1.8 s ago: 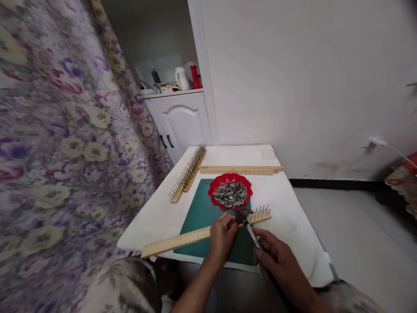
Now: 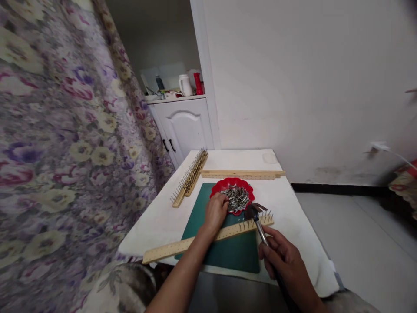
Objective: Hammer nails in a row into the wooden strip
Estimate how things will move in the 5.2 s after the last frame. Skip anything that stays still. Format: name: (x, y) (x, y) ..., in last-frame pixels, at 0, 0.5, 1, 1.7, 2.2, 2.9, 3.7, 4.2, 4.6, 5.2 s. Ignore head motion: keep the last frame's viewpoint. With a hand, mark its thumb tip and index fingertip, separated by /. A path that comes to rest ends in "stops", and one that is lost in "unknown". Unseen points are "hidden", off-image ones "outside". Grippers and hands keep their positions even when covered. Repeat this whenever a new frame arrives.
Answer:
claw hammer: (261, 232) (261, 234) (262, 233) (261, 233) (262, 232) (262, 234) (262, 234) (255, 238) (249, 236) (247, 238)
steel nail: hidden hidden hidden hidden (231, 206) (233, 222) (236, 221) (237, 224) stops
left hand: (227, 202)/(229, 202) (227, 197)/(228, 199) (231, 194)/(233, 197) (220, 211)/(224, 212) (231, 205)/(234, 207) (234, 222)/(236, 217) (235, 222)/(236, 215) (237, 223)/(237, 227) (238, 224)/(236, 229) (238, 224)/(235, 231)
right hand: (263, 243)/(259, 228) (261, 241)/(257, 228) (262, 242)/(258, 228) (261, 242)/(258, 228) (262, 240)/(258, 227) (262, 242)/(258, 228) (261, 243)/(257, 229) (254, 246)/(251, 231) (248, 245)/(245, 229) (246, 247)/(244, 232)

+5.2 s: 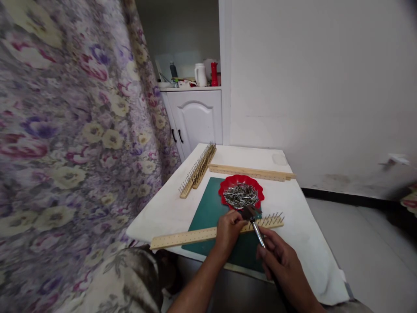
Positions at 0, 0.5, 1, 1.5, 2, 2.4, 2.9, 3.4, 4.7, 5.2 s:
claw hammer: (259, 236) (267, 234) (270, 231) (270, 230) (270, 230) (277, 230) (278, 230) (279, 235) (263, 243) (260, 243)
steel nail: hidden hidden hidden hidden hidden (247, 208) (262, 231) (244, 224) stops
left hand: (246, 221)/(243, 227) (244, 225)/(245, 224) (235, 195)/(237, 195) (237, 190)/(236, 192) (233, 194)/(235, 196) (249, 208)/(246, 209) (262, 230)/(259, 231) (244, 224)/(244, 226) (244, 225)/(244, 231) (244, 225)/(244, 232)
right hand: (258, 244)/(255, 230) (268, 243)/(265, 227) (270, 239)/(267, 225) (270, 238)/(267, 224) (271, 239)/(267, 224) (269, 240)/(273, 218) (273, 239)/(275, 219) (275, 243)/(275, 225) (262, 251)/(256, 233) (260, 252)/(254, 236)

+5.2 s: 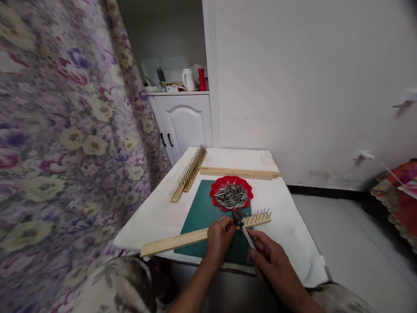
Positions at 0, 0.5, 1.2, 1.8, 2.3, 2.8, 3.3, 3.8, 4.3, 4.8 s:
claw hammer: (248, 239) (255, 235) (249, 240) (266, 225) (267, 220) (264, 217) (263, 222) (262, 226) (262, 225) (254, 230)
steel nail: hidden hidden hidden hidden hidden hidden hidden (230, 217) (249, 231) (248, 245)
left hand: (234, 225)/(234, 231) (235, 225)/(237, 227) (233, 225)/(234, 231) (219, 233)/(222, 226) (224, 206)/(228, 204) (225, 191)/(226, 193) (225, 194)/(227, 195) (232, 214)/(230, 214) (246, 228)/(244, 229) (245, 249)/(248, 253)
right hand: (248, 247)/(243, 233) (255, 243)/(251, 229) (248, 249)/(242, 234) (268, 232)/(264, 218) (268, 226)/(264, 214) (265, 225)/(261, 214) (264, 228)/(260, 215) (262, 231)/(259, 217) (255, 234)/(258, 214) (254, 244)/(252, 220)

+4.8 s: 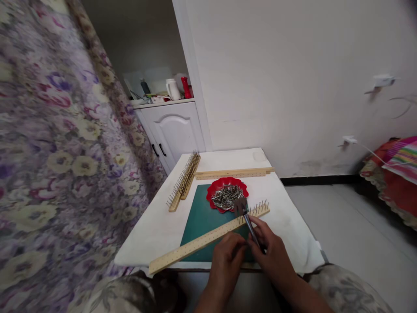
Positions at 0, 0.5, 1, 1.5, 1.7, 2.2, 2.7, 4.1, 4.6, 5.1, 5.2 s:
claw hammer: (250, 227) (257, 221) (256, 223) (247, 229) (246, 229) (246, 228) (246, 230) (253, 221) (254, 222) stops
steel nail: (246, 243) (232, 219) (233, 219) (234, 219) (234, 219) (234, 219) (234, 220) hidden hidden hidden hidden
left hand: (244, 247)/(247, 250) (232, 218)/(232, 221) (233, 218)/(234, 220) (233, 219)/(235, 221) (233, 219)/(235, 222) (233, 219)/(235, 221) (234, 220)/(236, 222) (225, 193)/(225, 194) (222, 195)/(224, 196) (242, 238)/(246, 242) (243, 241)/(246, 247)
right hand: (251, 240)/(248, 217) (255, 230)/(254, 211) (253, 232)/(252, 214) (245, 235)/(240, 221) (244, 235)/(240, 220) (243, 236)/(240, 221) (244, 236)/(241, 221) (251, 227)/(249, 214) (252, 228)/(249, 214) (250, 230)/(251, 212) (249, 231)/(250, 215)

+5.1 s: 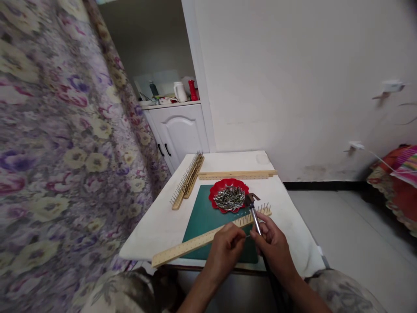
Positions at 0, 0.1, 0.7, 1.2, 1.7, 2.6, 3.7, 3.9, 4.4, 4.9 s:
claw hammer: (257, 223) (256, 225) (256, 224) (257, 225) (253, 228) (248, 235) (257, 223) (256, 223) (256, 222) (254, 226)
steel nail: (247, 237) (247, 239) (235, 229) (236, 224) (237, 223) (236, 226) hidden hidden hidden hidden
steel nail: hidden hidden hidden hidden hidden hidden hidden hidden (233, 215) (248, 241)
left hand: (242, 237)/(246, 242) (244, 240)/(246, 247) (235, 229)/(235, 230) (235, 224)/(237, 226) (236, 224)/(238, 227) (235, 225)/(235, 230) (226, 201)/(227, 202) (226, 201)/(228, 202) (233, 216)/(235, 220) (247, 243)/(244, 241)
right hand: (251, 230)/(253, 213) (250, 231)/(252, 215) (253, 229)/(254, 216) (252, 231)/(253, 216) (251, 235)/(249, 220) (247, 245)/(243, 228) (254, 229)/(254, 216) (254, 229)/(252, 216) (251, 229)/(254, 214) (250, 234)/(252, 218)

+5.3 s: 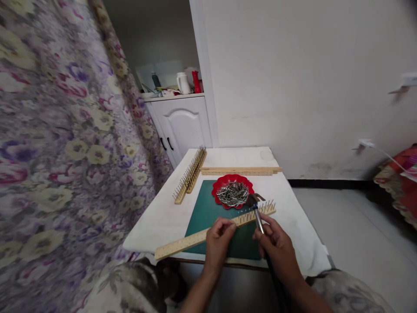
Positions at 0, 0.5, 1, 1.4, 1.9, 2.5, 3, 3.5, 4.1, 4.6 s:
claw hammer: (259, 223) (259, 221) (250, 228) (247, 229) (246, 231) (258, 220) stops
left hand: (236, 225)/(236, 228) (233, 217)/(235, 221) (235, 218)/(235, 222) (234, 218)/(235, 223) (234, 218)/(235, 224) (225, 206)/(229, 206) (227, 196)/(224, 198) (227, 194)/(226, 197) (232, 218)/(234, 221) (236, 220)/(238, 221)
right hand: (256, 230)/(256, 214) (255, 228)/(256, 215) (248, 235)/(245, 221) (247, 237)/(243, 223) (246, 238)/(242, 223) (257, 227)/(255, 214) (255, 228)/(252, 214) (258, 226)/(255, 213) (257, 229)/(255, 215) (256, 231)/(253, 217)

